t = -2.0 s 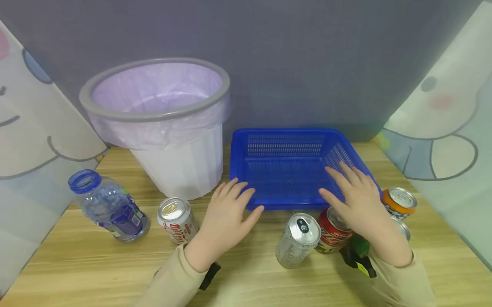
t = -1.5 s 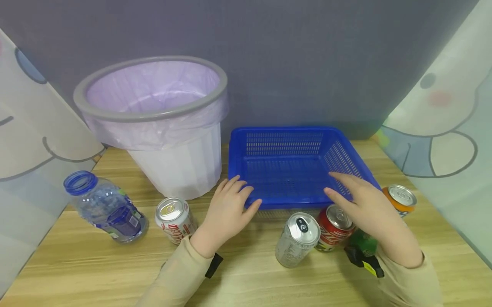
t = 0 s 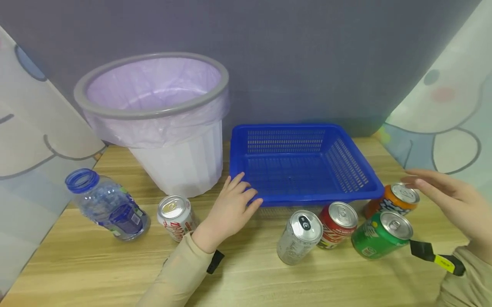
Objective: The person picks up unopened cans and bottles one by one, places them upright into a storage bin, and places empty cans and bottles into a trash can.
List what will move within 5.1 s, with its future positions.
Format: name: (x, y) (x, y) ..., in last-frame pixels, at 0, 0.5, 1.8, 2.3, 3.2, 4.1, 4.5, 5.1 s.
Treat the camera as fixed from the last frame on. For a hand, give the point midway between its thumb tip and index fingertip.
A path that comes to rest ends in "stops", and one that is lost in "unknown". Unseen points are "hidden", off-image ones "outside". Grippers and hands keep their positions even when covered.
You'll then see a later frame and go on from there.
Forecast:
orange soda can: (393, 204) (393, 204) (393, 204) (388, 202) (389, 199) (387, 200) (386, 199) (392, 193)
right hand: (418, 178) (407, 180) (395, 198) (397, 201) (397, 201) (396, 201) (396, 200) (403, 192)

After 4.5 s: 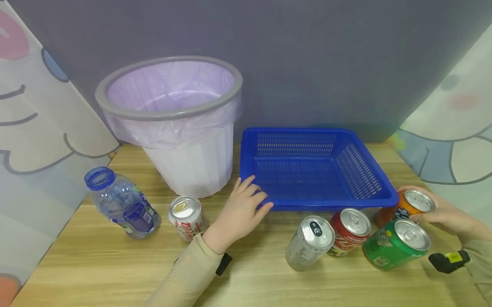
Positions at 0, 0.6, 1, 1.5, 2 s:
orange soda can: (406, 208) (414, 202) (423, 196) (433, 184) (422, 166)
right hand: (411, 208) (419, 201) (427, 191) (435, 178) (424, 161)

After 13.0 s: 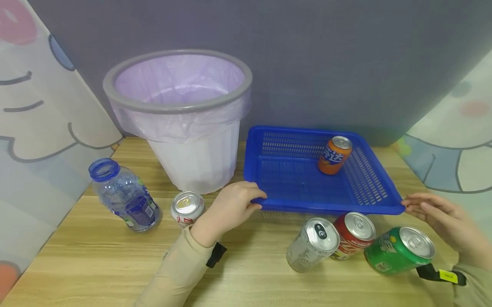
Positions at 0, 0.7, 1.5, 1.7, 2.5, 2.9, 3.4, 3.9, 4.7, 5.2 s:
right hand: (421, 204) (423, 214) (416, 231) (415, 233) (414, 244) (410, 246) (408, 252) (403, 253) (399, 246) (401, 246)

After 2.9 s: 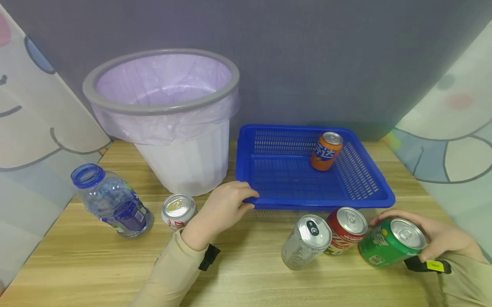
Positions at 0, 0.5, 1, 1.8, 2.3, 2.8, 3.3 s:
green soda can: (391, 242) (390, 243) (388, 242) (386, 240) (387, 238) (391, 233) (409, 223)
right hand: (402, 238) (400, 244) (396, 246) (391, 239) (393, 239) (395, 231) (420, 215)

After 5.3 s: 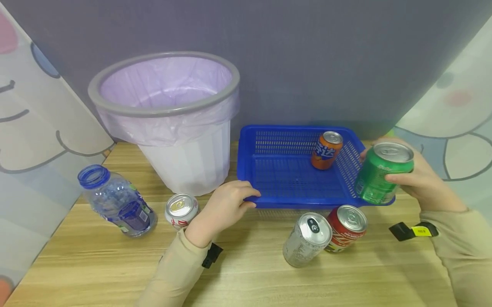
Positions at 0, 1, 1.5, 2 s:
green soda can: (383, 173) (366, 159) (357, 150) (345, 145)
right hand: (383, 160) (362, 148) (354, 137) (342, 134)

